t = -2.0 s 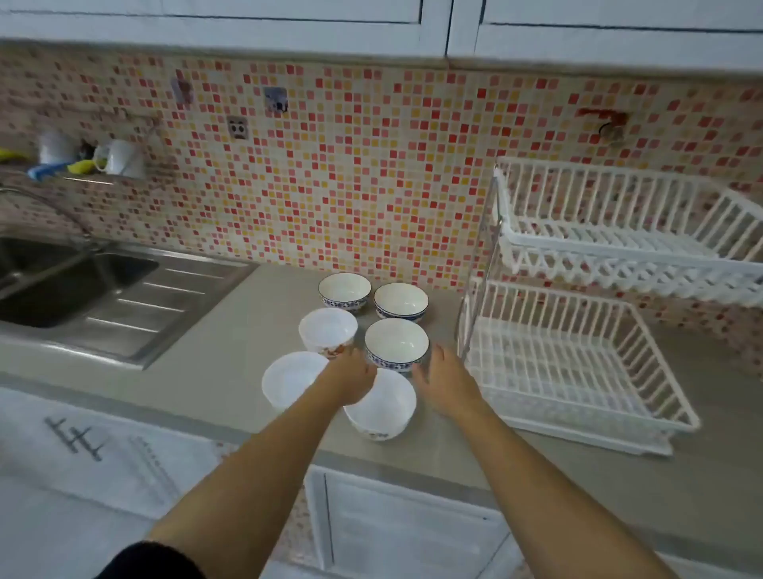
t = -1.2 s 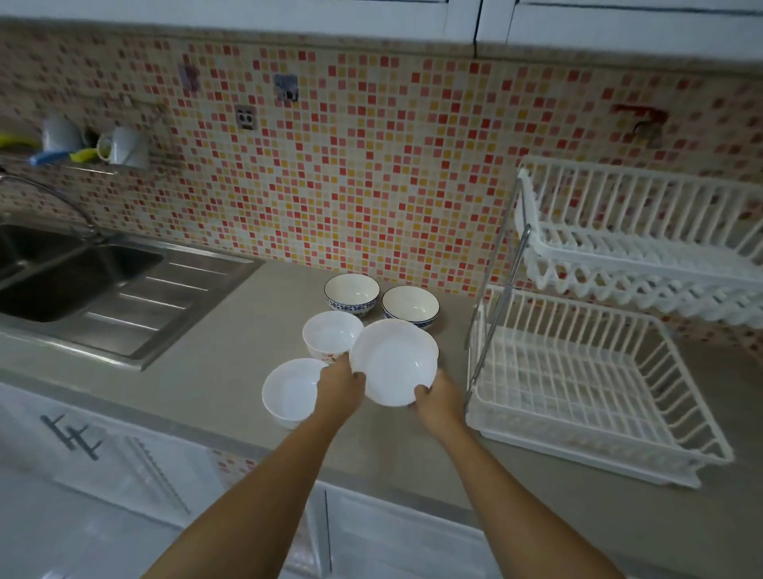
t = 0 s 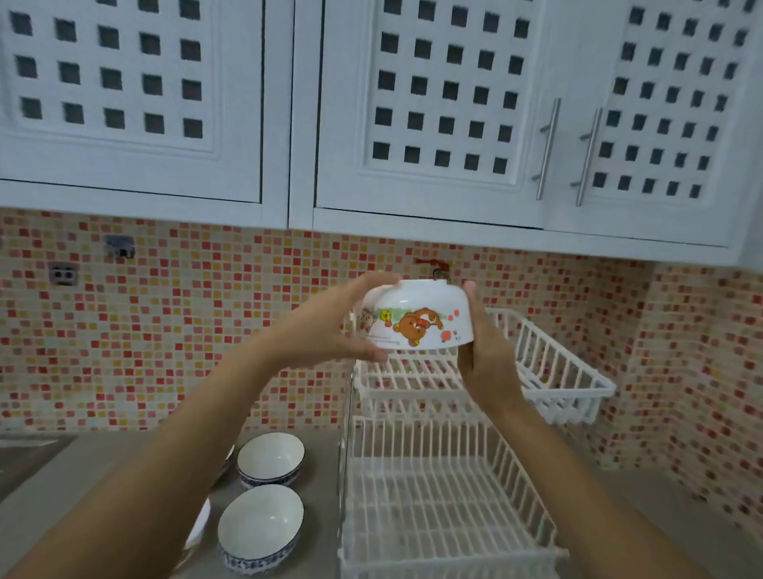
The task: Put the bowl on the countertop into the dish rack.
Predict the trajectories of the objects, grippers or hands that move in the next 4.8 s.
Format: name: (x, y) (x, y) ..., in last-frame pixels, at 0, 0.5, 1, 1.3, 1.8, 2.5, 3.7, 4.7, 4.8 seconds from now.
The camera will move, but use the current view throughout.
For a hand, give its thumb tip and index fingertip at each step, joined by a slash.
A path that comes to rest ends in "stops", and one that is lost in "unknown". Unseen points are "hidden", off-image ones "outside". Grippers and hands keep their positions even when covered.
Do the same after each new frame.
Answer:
white bowl with cartoon bear print: (416, 315) (425, 314) (414, 352) (414, 355) (396, 367) stops
white bowl with cartoon bear print: outside outside outside outside outside outside (364, 293) (428, 322) (425, 326)
left hand: (392, 351)/(400, 274) (416, 344)/(421, 296) (407, 356)/(414, 329) (407, 350)/(413, 320) (268, 318)/(259, 305) outside (334, 276)/(330, 235) (416, 346)/(419, 298) (413, 353)/(420, 307)
right hand: (460, 318)/(467, 285) (441, 337)/(452, 277) (436, 375)/(426, 316) (438, 371)/(430, 313) (290, 314)/(299, 285) outside (371, 305)/(400, 258) (444, 345)/(441, 301) (443, 352)/(437, 308)

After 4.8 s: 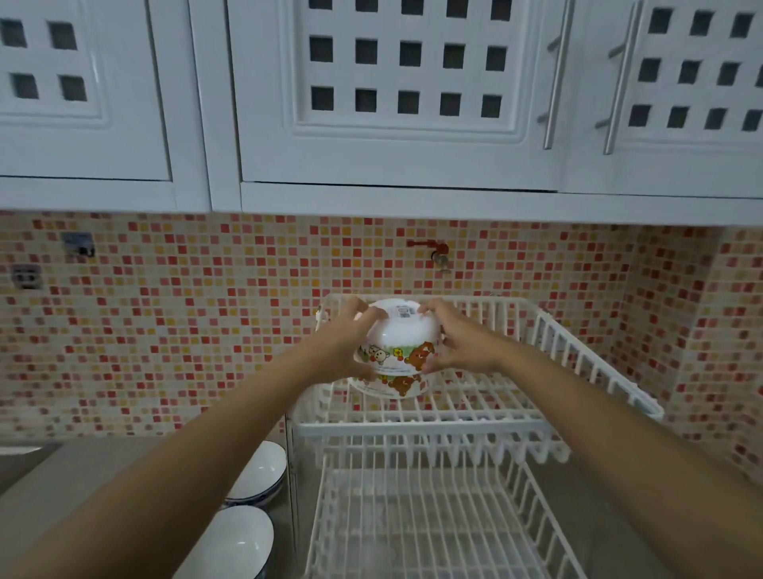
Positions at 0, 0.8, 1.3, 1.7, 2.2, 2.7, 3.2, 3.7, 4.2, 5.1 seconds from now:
white bowl with cartoon bear print: (398, 338) (383, 361) stops
white bowl with cartoon bear print: (146, 557) (146, 557) (146, 557) (146, 557) (141, 541) (146, 401) (268, 298) (385, 338) (392, 363) (395, 370)
left hand: (377, 377)/(387, 314) (345, 332)/(342, 287) (128, 413)/(126, 392) (59, 547)/(52, 536) (51, 571)/(60, 551) (56, 393)/(70, 386) (150, 287)/(204, 255) (375, 386)/(363, 316) (373, 416)/(365, 317) (240, 358)/(238, 316)
right hand: (417, 374)/(411, 314) (375, 332)/(381, 289) (168, 390)/(195, 363) (96, 566)/(142, 566) (112, 572)/(156, 549) (117, 430)/(165, 380) (264, 358)/(242, 245) (399, 381)/(415, 297) (407, 417)/(410, 328) (264, 358)/(295, 304)

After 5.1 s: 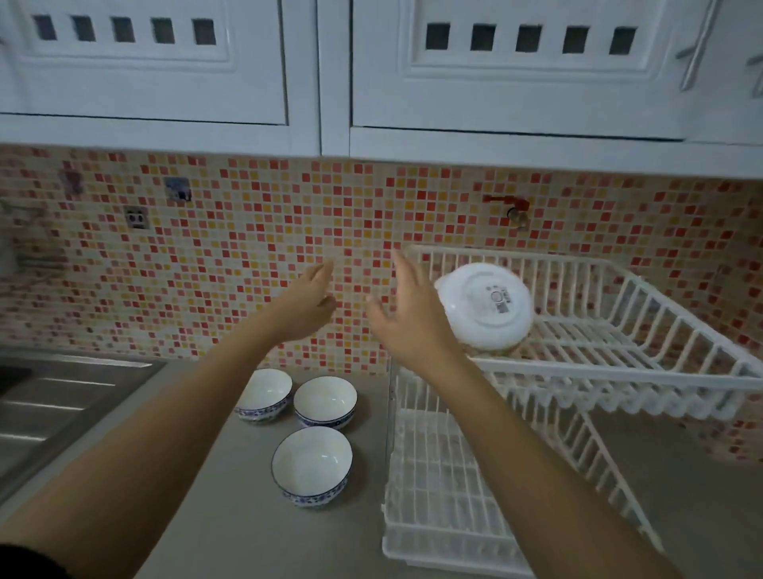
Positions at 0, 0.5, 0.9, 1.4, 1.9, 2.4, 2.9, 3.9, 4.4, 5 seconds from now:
blue floral ceramic bowl: (312, 466) (312, 466) (299, 469) (265, 371) (346, 245) (604, 273) (629, 249) (574, 322) (561, 330) (561, 330)
left hand: (329, 295)/(325, 258) (271, 429)/(269, 407) (258, 473)/(263, 463) (221, 368)/(235, 344) (282, 254)/(286, 217) (593, 213)/(606, 160) (641, 285)/(638, 199) (576, 357)/(565, 298) (559, 304)/(568, 258) (296, 270)/(285, 254)
right hand: (363, 292)/(387, 247) (303, 413)/(330, 384) (328, 483)/(344, 470) (297, 375)/(319, 347) (408, 244)/(415, 200) (710, 254)/(674, 193) (675, 267)/(668, 200) (600, 352)/(583, 289) (618, 313)/(598, 255) (318, 275)/(334, 251)

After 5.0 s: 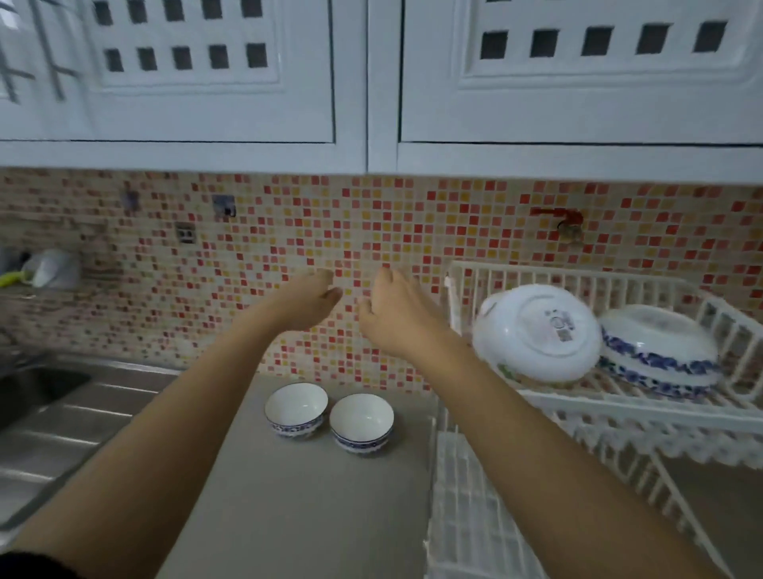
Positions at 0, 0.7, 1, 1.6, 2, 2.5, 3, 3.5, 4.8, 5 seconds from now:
blue floral ceramic bowl: (297, 409) (297, 409) (288, 414) (257, 373) (272, 314) (493, 241) (709, 278) (680, 287) (624, 345) (624, 345)
left hand: (334, 288)/(324, 271) (253, 400)/(243, 410) (252, 416)/(251, 416) (222, 358)/(226, 353) (205, 296)/(226, 277) (416, 192)/(418, 173) (712, 302)/(761, 207) (696, 325)/(697, 250) (637, 313)/(634, 247) (537, 239)/(522, 203)
right hand: (356, 294)/(373, 269) (284, 412)/(297, 422) (289, 429)/(300, 440) (271, 387)/(283, 369) (295, 327)/(303, 296) (556, 248)/(544, 191) outside (746, 352)/(759, 240) (667, 329)/(667, 254) (582, 250)/(585, 206)

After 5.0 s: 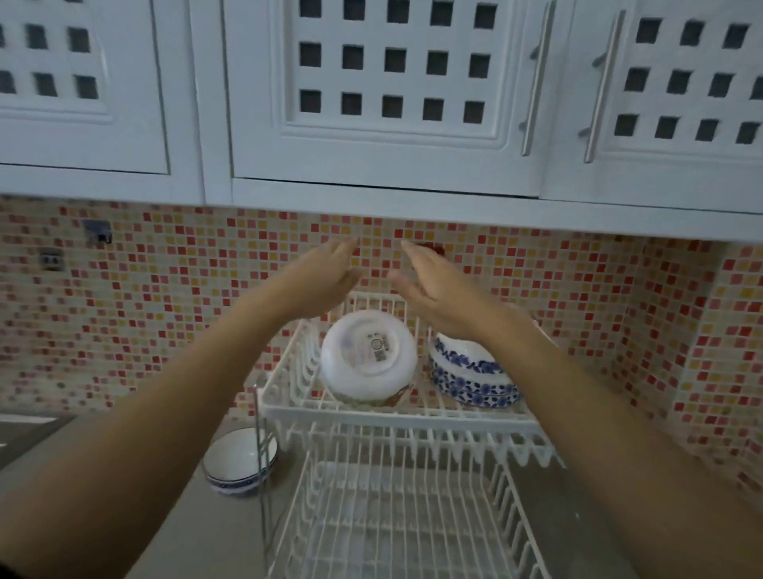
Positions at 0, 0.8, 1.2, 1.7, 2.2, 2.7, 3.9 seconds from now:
ceramic bowl with blue patterned band: (240, 461) (240, 461) (233, 461) (216, 451) (176, 325) (316, 250) (478, 353)
left hand: (354, 266)/(348, 233) (140, 412)/(131, 420) (185, 457)/(176, 469) (161, 456)/(169, 462) (108, 319)/(123, 330) (224, 270)/(248, 253) (485, 406)/(472, 334)
right hand: (377, 275)/(393, 237) (205, 416)/(237, 405) (235, 456)/(257, 467) (229, 459)/(242, 448) (189, 322)/(195, 312) (335, 254)/(337, 214) (496, 413)/(503, 303)

